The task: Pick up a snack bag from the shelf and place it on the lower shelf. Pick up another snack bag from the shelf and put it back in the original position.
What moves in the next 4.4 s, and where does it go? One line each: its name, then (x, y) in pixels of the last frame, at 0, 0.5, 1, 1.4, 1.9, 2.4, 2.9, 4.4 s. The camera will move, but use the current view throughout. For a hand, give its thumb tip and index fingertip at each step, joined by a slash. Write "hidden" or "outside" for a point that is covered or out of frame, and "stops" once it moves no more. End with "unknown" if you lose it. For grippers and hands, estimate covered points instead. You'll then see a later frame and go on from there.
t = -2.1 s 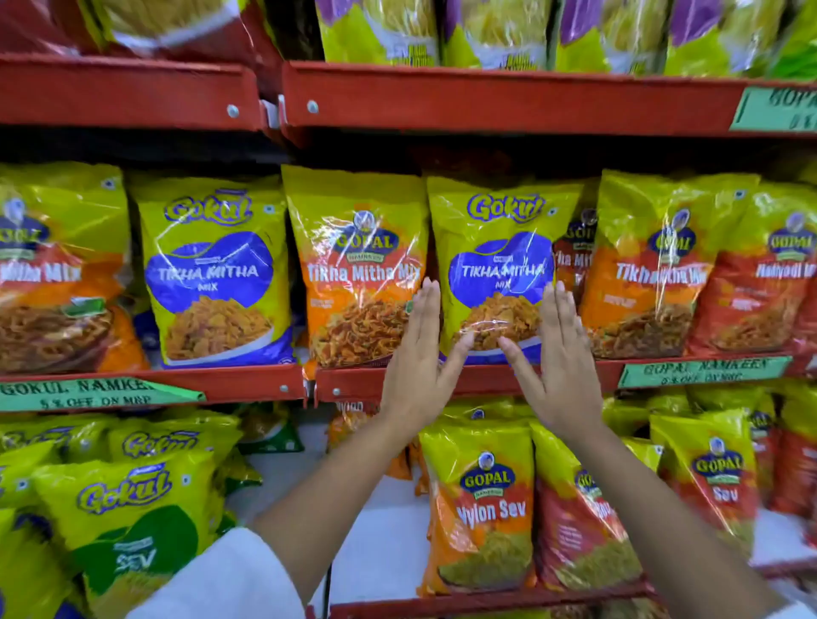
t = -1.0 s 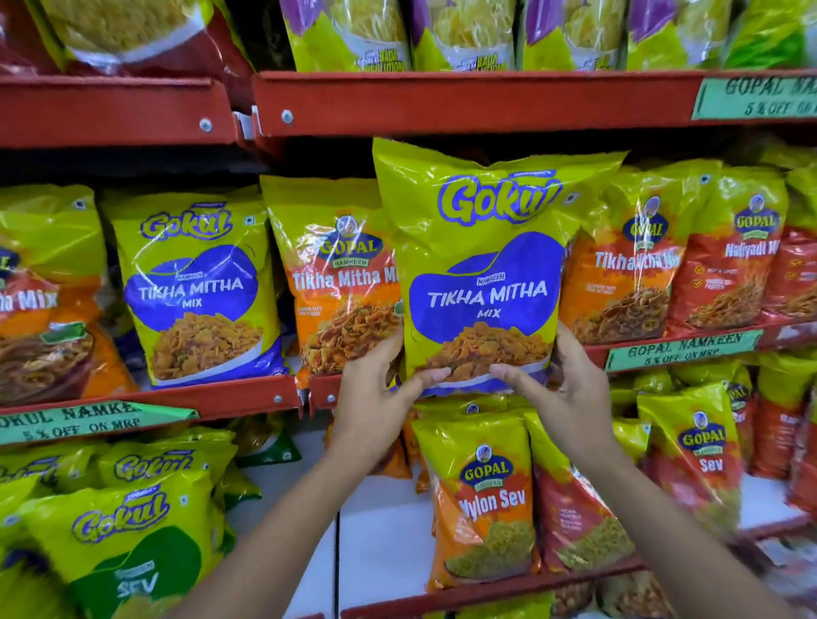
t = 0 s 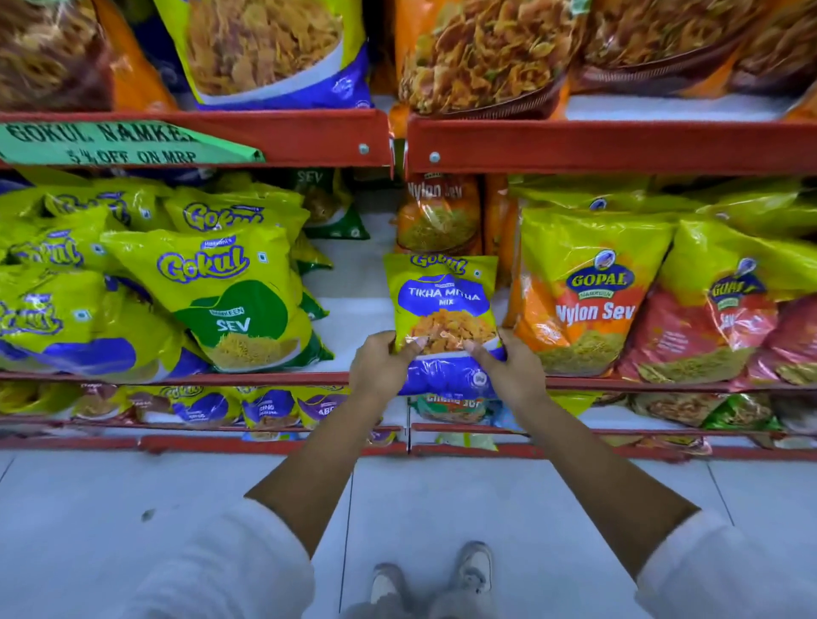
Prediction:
yellow and orange Gopal Tikha Mitha Mix bag: (61, 51) (61, 51) (61, 51) (61, 51) outside outside (242, 60) outside
left hand: (424, 335)/(409, 361) (427, 338)/(395, 320) (428, 275)/(385, 213) (176, 137)/(91, 55) outside outside (286, 232)/(210, 169) outside
right hand: (466, 342)/(484, 337) (473, 344)/(499, 310) (456, 268)/(509, 189) (222, 147)/(282, 48) (3, 61)/outside outside (308, 209)/(356, 114) outside

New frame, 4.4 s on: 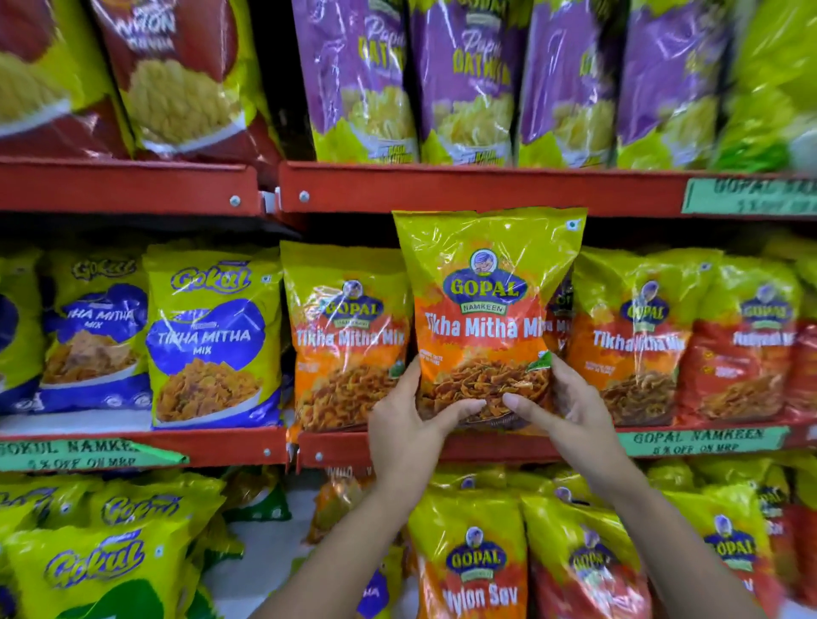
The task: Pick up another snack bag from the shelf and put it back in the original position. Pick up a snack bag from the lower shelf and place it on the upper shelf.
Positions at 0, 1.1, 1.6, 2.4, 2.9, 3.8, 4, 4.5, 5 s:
yellow and blue Gokul Tikha Mitha Mix bag: (368, 590) (368, 590) outside outside (318, 586) (152, 326) (149, 336) (155, 349) (157, 352)
yellow and orange Gopal Tikha Mitha Mix bag: (485, 319) (504, 339) stops
left hand: (488, 398)/(436, 351) (372, 603)/(352, 558) outside outside outside outside/(2, 362) outside/(6, 364) outside outside
right hand: (508, 400)/(523, 349) (382, 596)/(414, 542) outside outside outside/(357, 613) (94, 399)/(104, 339) (89, 400)/(80, 347) (69, 359)/(130, 314) (162, 261)/(148, 254)

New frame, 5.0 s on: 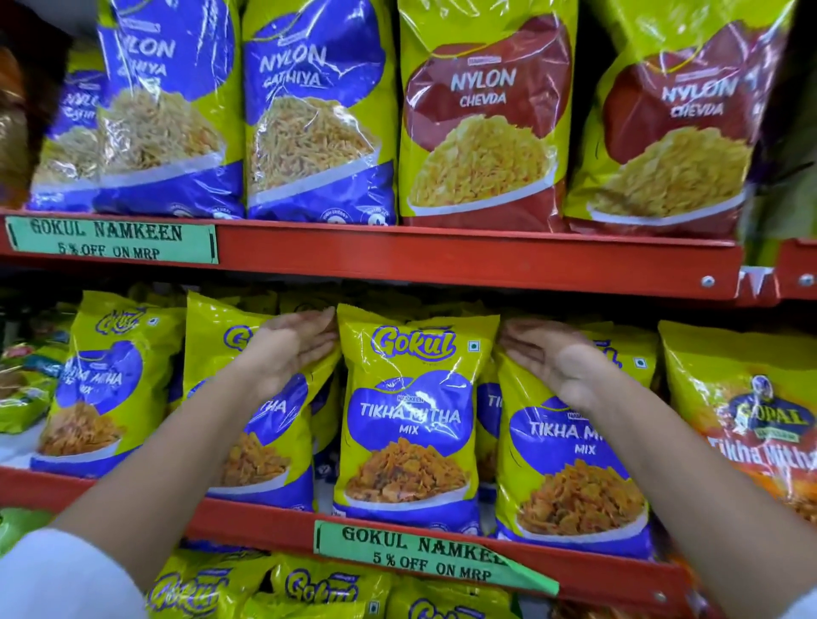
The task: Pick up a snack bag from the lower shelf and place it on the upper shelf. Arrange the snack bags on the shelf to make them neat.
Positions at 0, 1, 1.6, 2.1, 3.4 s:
yellow and blue Gokul Tikha Mitha Mix bag: (411, 416) (407, 410) (354, 404) stops
left hand: (330, 317)/(336, 315) (470, 366)/(438, 312) (657, 446)/(591, 397) (729, 436)/(660, 381) outside
right hand: (509, 333)/(506, 327) (522, 375)/(544, 324) (721, 456)/(742, 400) (778, 461)/(774, 402) outside

